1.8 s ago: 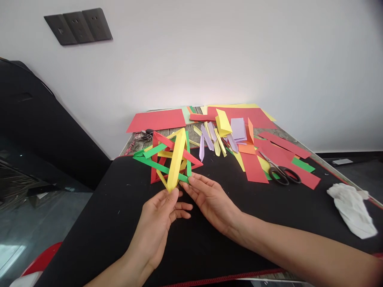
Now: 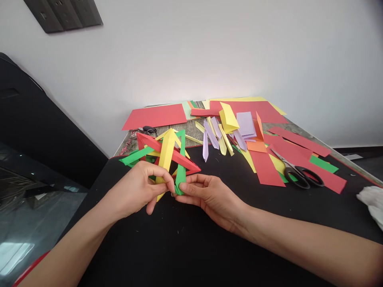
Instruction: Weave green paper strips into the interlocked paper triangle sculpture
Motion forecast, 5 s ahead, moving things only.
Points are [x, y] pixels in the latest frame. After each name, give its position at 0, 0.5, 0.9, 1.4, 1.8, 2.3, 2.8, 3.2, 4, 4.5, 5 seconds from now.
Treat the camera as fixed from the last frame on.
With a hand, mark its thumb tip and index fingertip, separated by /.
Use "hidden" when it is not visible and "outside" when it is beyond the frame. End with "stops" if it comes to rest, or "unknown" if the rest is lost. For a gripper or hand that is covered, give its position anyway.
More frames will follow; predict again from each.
right hand: [177, 184]/[183, 184] [176, 185]/[184, 182] [175, 189]/[178, 184] [174, 188]/[174, 184] [173, 189]/[172, 189] [172, 188]/[175, 190] [171, 187]/[176, 196] [170, 186]/[177, 195] [170, 187]/[176, 195] [170, 187]/[174, 197] [172, 187]/[175, 199]

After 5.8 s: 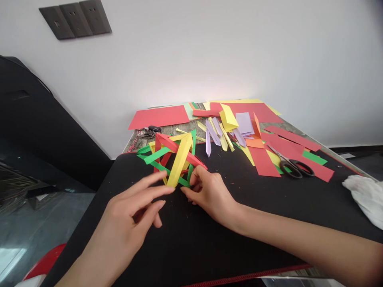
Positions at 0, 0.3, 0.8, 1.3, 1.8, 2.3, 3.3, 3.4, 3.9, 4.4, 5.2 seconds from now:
red, yellow and green paper triangle sculpture: [175, 158] [174, 160] [174, 159] [176, 156] [175, 157] [175, 155] [180, 154] [181, 156] [189, 159] [194, 159] [205, 157]
left hand: [166, 198]/[173, 196] [147, 175]/[132, 152] [157, 156]/[155, 148] [157, 154]/[154, 150] [155, 150]/[149, 150] [157, 149]/[153, 149] [175, 149]/[174, 148] [171, 147]/[172, 150] [180, 180]/[186, 157] [184, 174]/[184, 165] [192, 170]/[210, 171]
right hand: [185, 191]/[194, 187] [189, 189]/[192, 182] [191, 188]/[194, 184] [195, 186]/[196, 184] [196, 183]/[197, 181] [198, 181]/[200, 181] [181, 171]/[176, 164] [185, 170]/[177, 160] [197, 174]/[190, 163] [203, 174]/[196, 164] [214, 175]/[209, 172]

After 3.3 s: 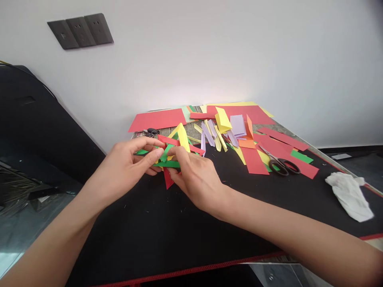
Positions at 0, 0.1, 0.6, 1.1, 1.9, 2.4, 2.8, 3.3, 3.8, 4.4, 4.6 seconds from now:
red, yellow and green paper triangle sculpture: [174, 154] [175, 155] [181, 158] [186, 158] [196, 156] [196, 155] [193, 155] [191, 157] [191, 155] [191, 152] [190, 151]
left hand: [168, 149]/[168, 148] [165, 148]/[167, 150] [173, 176]/[178, 156] [177, 171]/[177, 163] [184, 168]/[199, 168] [183, 167]/[195, 166] [180, 168]/[193, 168] [185, 169]/[195, 170] [184, 168]/[194, 169] [181, 167]/[192, 168] [179, 166]/[190, 168]
right hand: [175, 169]/[170, 163] [179, 168]/[172, 159] [190, 171]/[182, 161] [194, 171]/[188, 163] [203, 172]/[199, 169] [201, 174]/[199, 171] [201, 172]/[198, 171] [201, 173]/[197, 170] [197, 177]/[194, 165] [193, 173]/[195, 168] [193, 171]/[195, 167]

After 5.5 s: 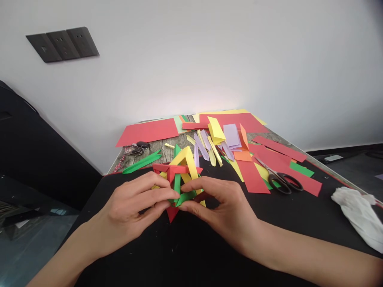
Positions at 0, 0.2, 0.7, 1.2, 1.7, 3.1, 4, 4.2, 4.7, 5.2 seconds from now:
right hand: [180, 206]/[180, 195] [180, 204]/[180, 196] [180, 206]/[181, 197] [181, 204]/[181, 201] [183, 202]/[182, 198] [176, 204]/[176, 191] [179, 189]/[174, 181] [180, 188]/[175, 180] [181, 201]/[184, 194] [184, 208]/[184, 202]

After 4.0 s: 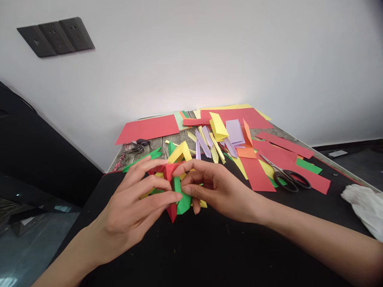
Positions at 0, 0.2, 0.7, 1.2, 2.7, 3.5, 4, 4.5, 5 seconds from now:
left hand: [161, 197]/[180, 198] [161, 197]/[179, 199] [160, 197]/[179, 198] [162, 198]/[180, 199] [165, 197]/[177, 196] [166, 198]/[176, 195] [166, 196]/[175, 194] [165, 195]/[178, 195] [172, 202]/[178, 194]
right hand: [182, 189]/[176, 180] [182, 188]/[177, 179] [184, 202]/[187, 194] [186, 209]/[187, 203] [195, 203]/[191, 209] [179, 212]/[182, 199] [181, 208]/[179, 197] [188, 204]/[179, 202] [186, 203]/[176, 201]

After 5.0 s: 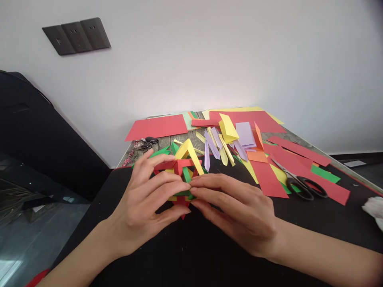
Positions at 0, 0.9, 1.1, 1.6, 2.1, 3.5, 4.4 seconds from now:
left hand: [184, 198]/[191, 190] [172, 186]/[183, 184] [174, 186]/[185, 183] [175, 187]/[185, 183] [177, 187]/[185, 183] [180, 196]/[169, 154] [180, 195]/[173, 156]
right hand: [200, 200]/[190, 197] [195, 191]/[185, 188] [195, 190]/[186, 186] [195, 188]/[187, 184] [193, 190]/[186, 184] [192, 198]/[188, 200] [195, 194]/[182, 193]

